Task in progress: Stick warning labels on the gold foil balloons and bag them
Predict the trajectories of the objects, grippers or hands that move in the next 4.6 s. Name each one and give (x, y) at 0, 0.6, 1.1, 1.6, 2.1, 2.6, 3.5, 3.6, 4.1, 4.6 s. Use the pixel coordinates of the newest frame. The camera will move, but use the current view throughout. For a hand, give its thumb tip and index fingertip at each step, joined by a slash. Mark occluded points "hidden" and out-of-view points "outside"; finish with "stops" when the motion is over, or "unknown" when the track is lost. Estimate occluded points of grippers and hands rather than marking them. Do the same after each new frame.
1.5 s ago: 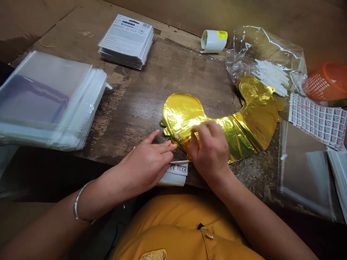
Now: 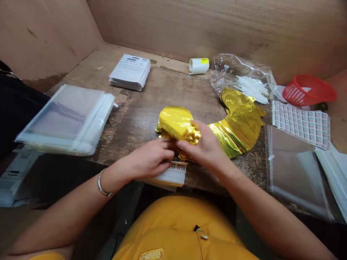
white CE warning label sheet: (170, 176) (171, 173) (171, 182) (166, 187) (162, 190) (155, 190) (168, 174) (169, 173) (169, 174) (166, 175)
curved gold foil balloon: (219, 134) (211, 139) stops
left hand: (171, 161)/(168, 164) (169, 161)/(167, 165) (176, 166)/(174, 170) (175, 174)/(173, 177) (176, 172)/(172, 177) (171, 170)/(167, 176) (162, 163)/(163, 164) (161, 163)/(163, 164) (162, 162)/(164, 163) (159, 165)/(159, 167)
right hand: (180, 139)/(187, 124) (261, 109)/(262, 110) (186, 172)/(184, 169) (186, 168)/(182, 162) (184, 171)/(179, 169) (183, 172)/(177, 175) (175, 141)/(176, 146) (175, 141)/(175, 146) (173, 142)/(177, 145) (172, 151)/(167, 145)

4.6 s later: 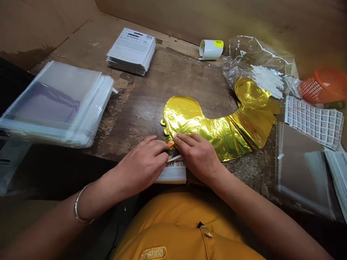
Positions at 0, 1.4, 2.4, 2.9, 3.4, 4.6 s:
white CE warning label sheet: (173, 173) (174, 170) (178, 168) (171, 178) (169, 185) (162, 188)
curved gold foil balloon: (222, 134) (231, 130) (221, 136) stops
left hand: (166, 161)/(165, 163) (172, 155)/(172, 157) (174, 158)/(172, 162) (172, 172)/(172, 171) (178, 172)/(176, 173) (175, 175)/(174, 173)
right hand: (179, 147)/(173, 139) (189, 119)/(195, 129) (241, 120)/(238, 113) (191, 166)/(193, 173) (180, 166)/(179, 169) (186, 175)/(179, 174)

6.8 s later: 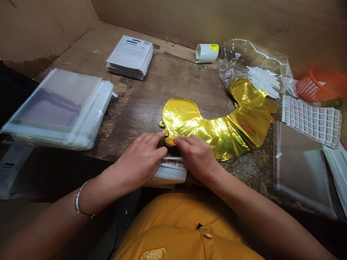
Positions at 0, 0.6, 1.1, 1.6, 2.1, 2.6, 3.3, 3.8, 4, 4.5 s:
white CE warning label sheet: (171, 171) (177, 175) (178, 172) (176, 173) (183, 172) (178, 177) (172, 175) (172, 175) (172, 175) (171, 180)
curved gold foil balloon: (219, 135) (225, 130) (225, 131) (213, 136) (217, 134) stops
left hand: (160, 156)/(161, 158) (169, 158)/(171, 158) (174, 156)/(172, 159) (171, 154)/(171, 159) (174, 163)/(173, 165) (181, 166)/(175, 167) (177, 161)/(174, 169) (177, 161)/(176, 168) (177, 161)/(175, 169) (176, 160)/(173, 171)
right hand: (179, 144)/(174, 143) (182, 124)/(189, 136) (197, 141)/(190, 140) (278, 101)/(276, 107) (194, 165)/(193, 170) (192, 161)/(190, 155) (183, 164)/(181, 163) (181, 162)/(179, 159) (183, 165)/(177, 163) (180, 168)/(176, 166)

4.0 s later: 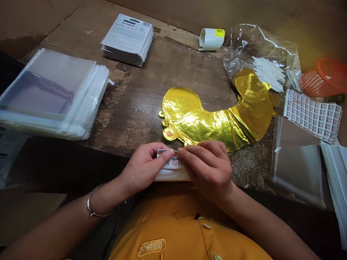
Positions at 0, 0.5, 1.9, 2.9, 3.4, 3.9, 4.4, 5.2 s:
white CE warning label sheet: (172, 167) (171, 171) (179, 164) (178, 165) (176, 166) (181, 165) (183, 167) (185, 167)
curved gold foil balloon: (218, 126) (218, 126) (221, 125) (219, 127) (219, 127) (225, 123) (226, 123) (204, 129)
left hand: (177, 152)/(175, 161) (176, 152)/(173, 163) (166, 150)/(170, 152) (166, 150)/(169, 151) (165, 150)/(165, 152) (169, 147)/(169, 148) (181, 147)/(177, 150) (177, 148)/(176, 152)
right hand: (183, 157)/(178, 154) (181, 160)/(177, 158) (184, 124)/(185, 129) (178, 127)/(183, 127) (181, 141)/(176, 134) (187, 119)/(195, 134) (191, 130)/(194, 120) (280, 97)/(288, 86)

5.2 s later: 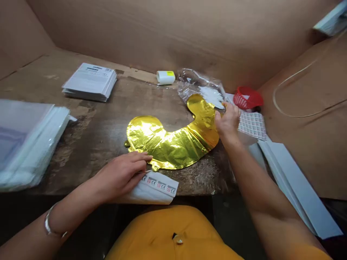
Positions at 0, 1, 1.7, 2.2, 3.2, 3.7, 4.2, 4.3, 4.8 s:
white CE warning label sheet: (153, 189) (145, 191) (143, 192) (143, 191) stops
curved gold foil balloon: (175, 146) (174, 145) (174, 145) (174, 145) (176, 138) (175, 142) (176, 143) (175, 143) (178, 144)
left hand: (143, 172)/(143, 176) (148, 178)/(144, 181) (145, 176)/(145, 183) (145, 177)/(146, 183) (133, 175)/(136, 175) (134, 175)/(138, 175) (134, 176)/(139, 175) (135, 175)/(139, 174) (134, 174)/(138, 172)
right hand: (217, 115)/(220, 107) (146, 173)/(146, 172) (148, 175)/(147, 176) (148, 175)/(145, 176) (151, 147)/(154, 150) (147, 150)/(148, 154) (146, 152)/(146, 155) (146, 152)/(146, 155) (150, 149)/(152, 142)

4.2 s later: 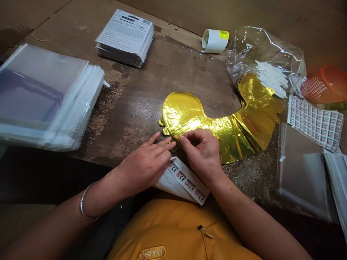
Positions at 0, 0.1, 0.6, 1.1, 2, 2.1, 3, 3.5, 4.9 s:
white CE warning label sheet: (182, 182) (181, 182) (180, 181) (179, 180) (183, 181) (183, 180) (189, 185) (188, 181) (220, 204)
curved gold foil balloon: (223, 134) (223, 134) (225, 136) (227, 138) (228, 136) (231, 135) (234, 129) (217, 135) (248, 150)
left hand: (168, 162)/(172, 161) (169, 161)/(172, 160) (168, 159)/(172, 158) (166, 161)/(166, 161) (168, 162)/(163, 164) (168, 159)/(163, 162) (184, 160)/(181, 161) (181, 159)/(185, 158) (217, 216)/(216, 191)
right hand: (182, 137)/(182, 141) (182, 137)/(182, 141) (187, 135)/(190, 127) (185, 151)/(182, 142) (187, 140)/(188, 146) (184, 137)/(193, 145) (219, 139)/(211, 140) (288, 110)/(287, 109) (238, 202)/(235, 192)

